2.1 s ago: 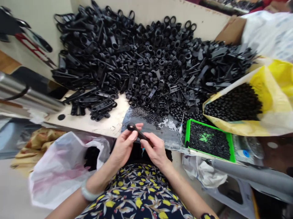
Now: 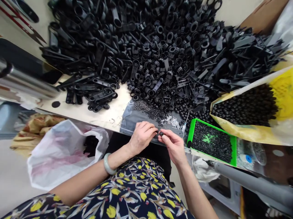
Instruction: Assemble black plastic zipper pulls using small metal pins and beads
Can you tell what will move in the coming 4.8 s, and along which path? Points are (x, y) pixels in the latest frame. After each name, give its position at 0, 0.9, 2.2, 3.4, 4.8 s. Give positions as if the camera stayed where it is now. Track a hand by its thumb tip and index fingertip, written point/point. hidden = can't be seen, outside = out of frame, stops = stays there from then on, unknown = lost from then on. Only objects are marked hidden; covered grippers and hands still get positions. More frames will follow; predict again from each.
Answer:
grey electric screwdriver: (256, 186) (256, 186) (256, 186) (246, 155) (196, 130)
right hand: (162, 137)/(161, 131) (156, 132)/(155, 131) (167, 128)/(164, 127) (203, 137)/(216, 131) (168, 123)/(175, 124)

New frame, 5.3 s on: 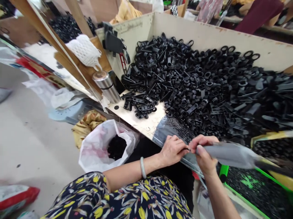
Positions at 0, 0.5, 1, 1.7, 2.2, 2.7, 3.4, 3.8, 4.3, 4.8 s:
grey electric screwdriver: (229, 155) (272, 178) outside stops
black plastic ring clip: (187, 150) (122, 146) hidden hidden hidden hidden hidden hidden hidden hidden
black plastic ring clip: hidden hidden (151, 108) (156, 109) (160, 117) (175, 136) (177, 141) (177, 142) (181, 149) (172, 139)
black plastic lever piece: hidden hidden hidden (215, 128) (198, 139) (177, 142) (177, 153) (176, 154) (175, 151) (173, 148)
left hand: (190, 152)/(188, 150) (122, 145)/(123, 141) (152, 111)/(153, 106) (152, 113)/(157, 112) (161, 119)/(163, 118) (173, 134)/(175, 128) (181, 143)/(179, 134) (180, 144)/(178, 134) (182, 156)/(180, 136) (177, 138)/(173, 133)

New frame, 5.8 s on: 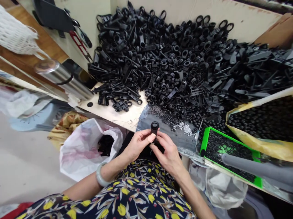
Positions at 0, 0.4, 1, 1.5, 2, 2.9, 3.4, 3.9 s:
black plastic ring clip: (154, 131) (159, 133) (156, 137) (162, 132) (164, 132) (168, 134) (171, 134) (169, 129)
small black plastic cap: hidden hidden hidden hidden hidden (190, 118) (182, 133) (172, 130)
left hand: (156, 135)/(160, 131) (156, 140)/(160, 140) (156, 142)/(159, 143) (157, 134)/(160, 133) (163, 134)/(167, 133) (169, 134)/(171, 133) (172, 137)/(175, 135) (167, 129)/(170, 126)
right hand: (154, 145)/(152, 136) (154, 134)/(151, 129) (167, 137)/(159, 128) (167, 133)/(166, 131) (168, 123)/(169, 126) (190, 118)/(190, 118) (184, 135)/(182, 129) (173, 133)/(171, 131)

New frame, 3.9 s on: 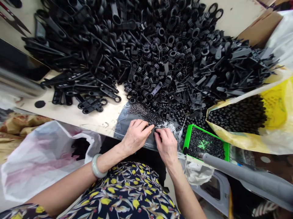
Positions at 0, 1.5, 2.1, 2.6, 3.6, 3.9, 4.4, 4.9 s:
black plastic ring clip: (152, 129) (154, 136) (153, 136) (154, 137) (154, 138) stops
small black plastic cap: (156, 130) (156, 135) (156, 135) (155, 136) hidden hidden hidden hidden
left hand: (150, 130)/(154, 126) (155, 137)/(155, 137) (151, 138)/(157, 128) (151, 138)/(156, 127) (157, 140)/(158, 137) stops
right hand: (157, 133)/(156, 130) (157, 139)/(156, 136) (157, 139)/(157, 137) (156, 140)/(155, 138) (158, 125)/(156, 125) (164, 130)/(162, 129) (160, 140)/(156, 138) (182, 172)/(182, 170)

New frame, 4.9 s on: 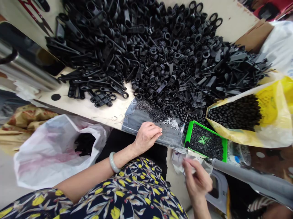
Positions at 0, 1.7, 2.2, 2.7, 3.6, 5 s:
grey electric screwdriver: (256, 180) (194, 132) (249, 175) (251, 178) stops
black plastic ring clip: (119, 92) (119, 92) (119, 92) (119, 92) (122, 94) (146, 129)
left hand: (162, 133)/(163, 133) (162, 132)/(160, 134) (161, 134)/(161, 133) (77, 135)/(79, 126) (118, 90)/(120, 93) (149, 135)/(149, 122)
right hand: (185, 162)/(184, 160) (169, 125)/(171, 125) (198, 144)/(210, 137) unknown

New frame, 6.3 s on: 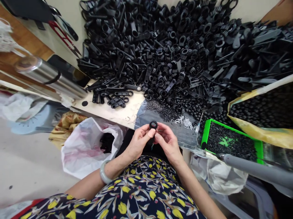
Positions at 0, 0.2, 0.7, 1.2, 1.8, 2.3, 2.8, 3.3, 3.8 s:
black plastic ring clip: (153, 129) (150, 128) (150, 127) (162, 128) (169, 130) (170, 129) (171, 130) stops
left hand: (156, 130)/(158, 129) (153, 127)/(155, 126) (153, 129)/(156, 128) (150, 127)/(153, 116) (168, 131)/(170, 132) (172, 130)/(173, 129) (170, 130)/(172, 130) (174, 132)/(177, 131) (175, 131)/(175, 130)
right hand: (156, 135)/(157, 126) (152, 139)/(155, 129) (149, 135)/(147, 138) (167, 134)/(166, 128) (188, 116)/(186, 117) (185, 119)/(184, 115) (175, 133)/(174, 129) (177, 134)/(177, 124) (177, 124)/(177, 126)

